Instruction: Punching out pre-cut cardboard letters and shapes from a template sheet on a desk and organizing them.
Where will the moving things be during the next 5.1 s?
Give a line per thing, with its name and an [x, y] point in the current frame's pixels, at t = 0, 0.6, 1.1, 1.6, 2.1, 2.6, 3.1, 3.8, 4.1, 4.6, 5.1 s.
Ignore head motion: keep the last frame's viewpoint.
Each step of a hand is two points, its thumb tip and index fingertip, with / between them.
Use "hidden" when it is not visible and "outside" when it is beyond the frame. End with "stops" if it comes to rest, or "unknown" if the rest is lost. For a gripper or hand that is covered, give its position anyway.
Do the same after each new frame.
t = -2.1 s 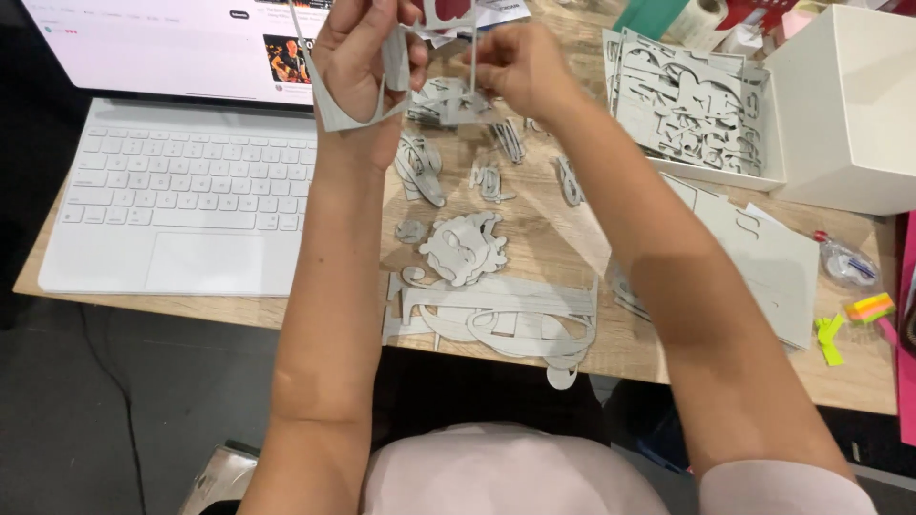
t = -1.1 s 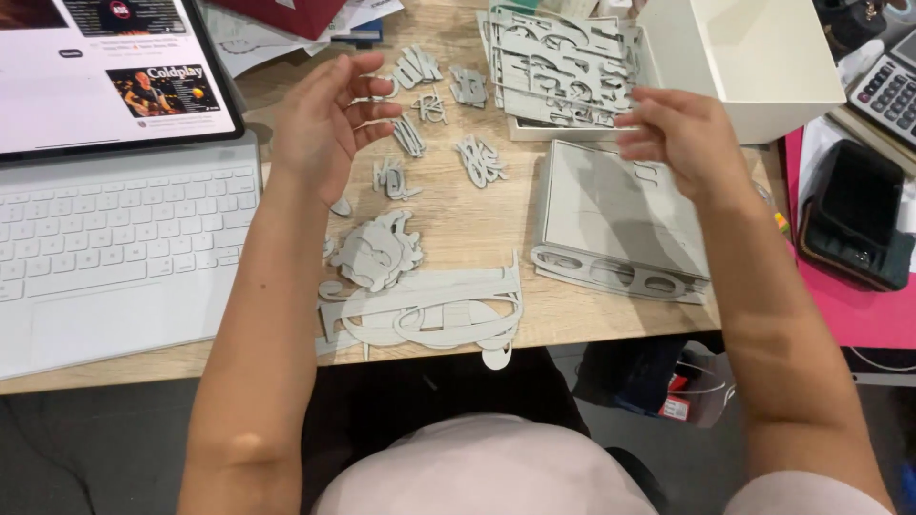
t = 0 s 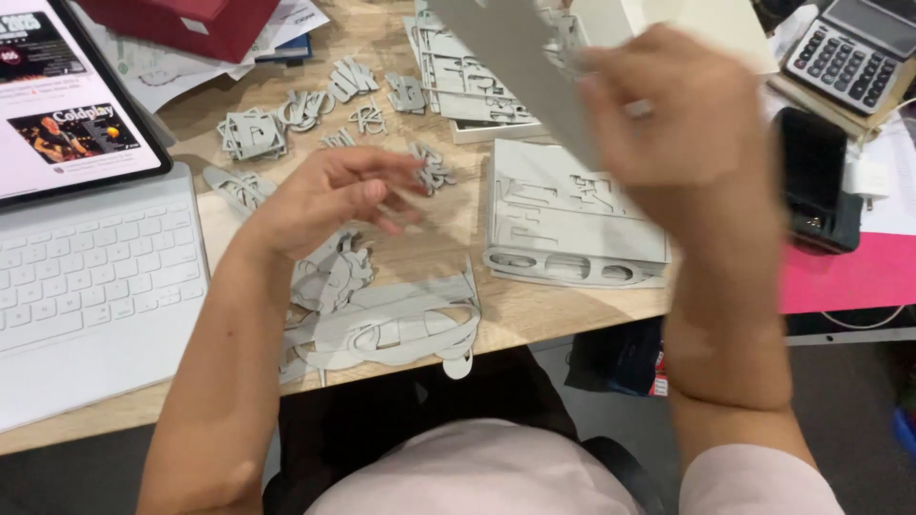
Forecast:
pre-cut grey cardboard sheet with long letters: [515, 64] [314, 80] [329, 70] [401, 214] [432, 161] [436, 176] [440, 182] [410, 147] [415, 152] [375, 115] [309, 99]
large U-shaped cardboard letter: hidden hidden hidden hidden hidden hidden hidden [448, 196] [462, 172] [390, 142] [358, 124]
left hand: [385, 189]/[418, 158] [316, 100]/[340, 85] [149, 139]/[314, 69] [391, 157]/[404, 128] [405, 155]/[403, 136] [391, 144]/[378, 134] [396, 148]/[400, 146] [360, 123]/[372, 126] [419, 167]/[372, 86] [412, 169]/[359, 87] [398, 150]/[362, 103]
right hand: [581, 85]/[565, 56] [422, 109]/[408, 81] [485, 51]/[487, 30] [454, 102]/[438, 94] [487, 82]/[475, 43] [393, 141]/[386, 114] [406, 125]/[413, 128] [424, 176]/[430, 158] [444, 106]/[453, 103] [440, 105]/[430, 108] [409, 175]/[402, 111]

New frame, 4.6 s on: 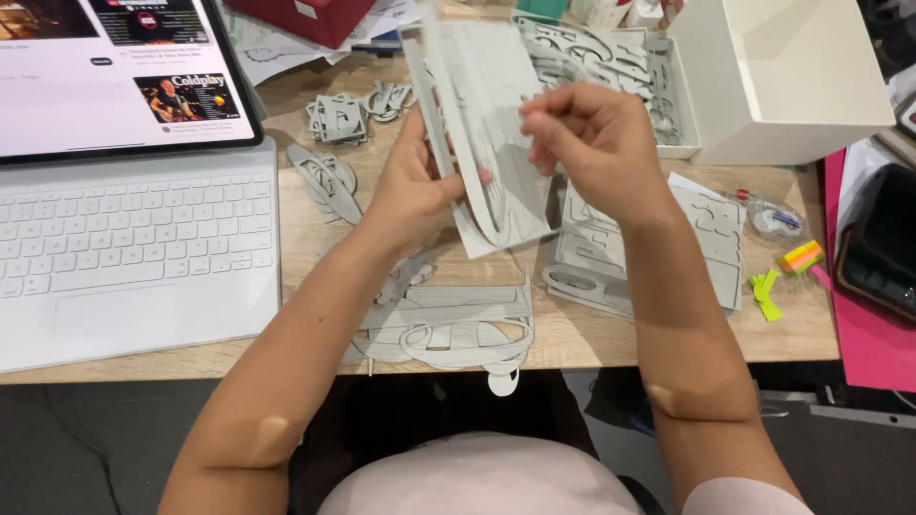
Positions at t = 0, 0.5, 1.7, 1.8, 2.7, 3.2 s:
pre-cut grey cardboard sheet with long letters: [490, 129] [448, 103] [469, 86] [474, 86] [458, 107] [359, 67]
large U-shaped cardboard letter: [472, 150] [444, 129] [484, 147] [490, 151] [480, 269] [451, 314]
left hand: [489, 180]/[451, 93] [479, 160]/[453, 110] [506, 178]/[499, 163] [503, 164]/[491, 154] [467, 129]/[444, 121] [336, 67]/[315, 61]
right hand: [530, 121]/[520, 123] [486, 186]/[491, 123] [492, 152]/[487, 145] [498, 148]/[487, 147] [457, 247]/[473, 273] [439, 299]/[404, 294]

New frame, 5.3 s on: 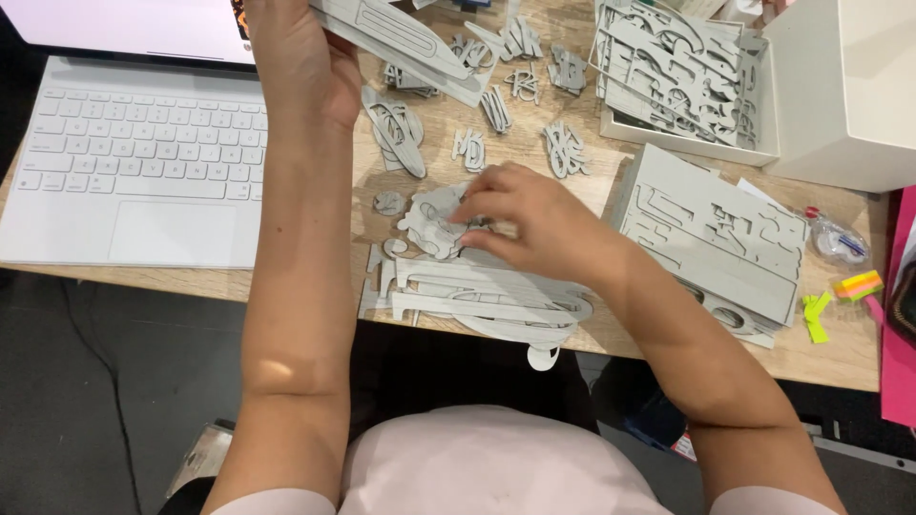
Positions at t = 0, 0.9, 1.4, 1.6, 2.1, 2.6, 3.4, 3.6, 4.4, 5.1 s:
pre-cut grey cardboard sheet with long letters: [401, 36] [456, 3] [467, 61] [477, 20] [480, 41] [485, 37] [473, 16] [475, 12] outside [432, 2]
left hand: outside outside [462, 5]/outside [466, 14]/[460, 7] [521, 68]/[523, 23] [533, 78]/outside [534, 69]/outside [537, 71]/[545, 3] [538, 73]/[538, 13] [532, 58]/[531, 26]
right hand: [463, 241]/[450, 221] [457, 91]/[405, 24] [485, 51]/[462, 44] [497, 120]/[489, 111] [528, 114]/[527, 90] [552, 106]/[548, 77] [559, 100]/[576, 77] [562, 105]/[591, 65] [566, 75]/[562, 73] [540, 94]/[556, 98]

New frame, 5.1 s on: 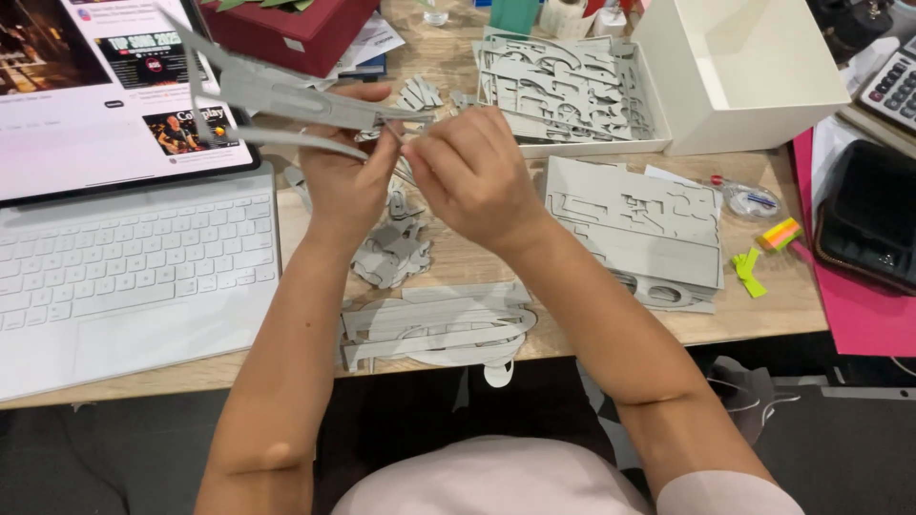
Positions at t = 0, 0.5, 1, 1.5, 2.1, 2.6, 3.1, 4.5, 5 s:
pre-cut grey cardboard sheet with long letters: [293, 97] [295, 109] [325, 116] [321, 126] [319, 114] [255, 109] [308, 113] [356, 103] [354, 107]
small narrow cardboard letter: hidden hidden [415, 119] [418, 134] [424, 130] [424, 154] hidden hidden hidden
small U-shaped cardboard letter: hidden hidden hidden hidden hidden hidden hidden [391, 118] [410, 133]
left hand: [400, 118]/[388, 94] [390, 111]/[376, 87] [417, 128]/[414, 124] [405, 124]/[401, 109] [408, 127]/[405, 103] [316, 85]/[336, 80] [368, 120]/[391, 124] [375, 114]/[381, 126] [360, 105]/[368, 108]
right hand: [407, 147]/[424, 146] [610, 24]/[606, 47] [439, 121]/[434, 104] [436, 149]/[435, 131] [436, 138]/[441, 121] [441, 162]/[435, 151] [464, 102]/[438, 130] [406, 140]/[413, 124] [422, 143]/[421, 125]

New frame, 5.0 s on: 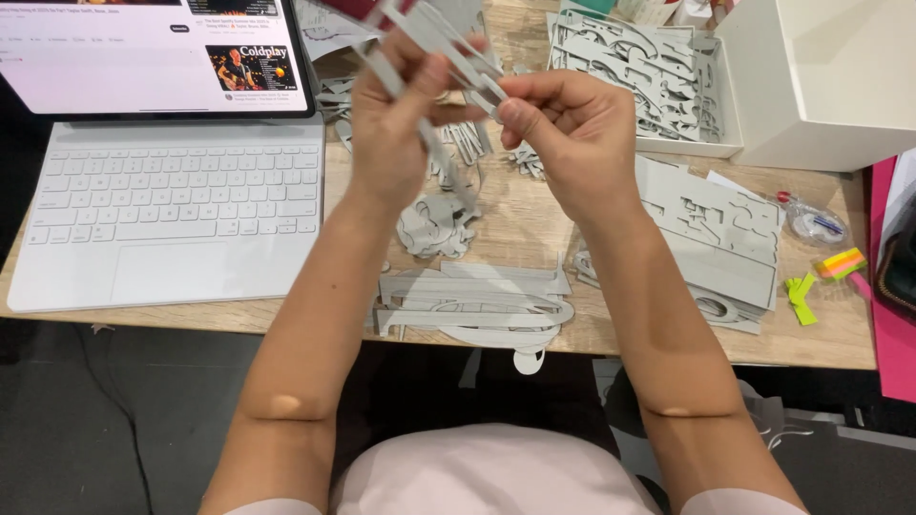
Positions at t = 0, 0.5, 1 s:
pre-cut grey cardboard sheet with long letters: [437, 57] [372, 77] [417, 91]
small U-shaped cardboard letter: [487, 94] [473, 128] hidden
left hand: [444, 56]/[452, 60] [321, 6]/[338, 30] [309, 16]/[323, 52]
right hand: [498, 107]/[500, 87] [491, 126]/[486, 115] [511, 107]/[495, 98]

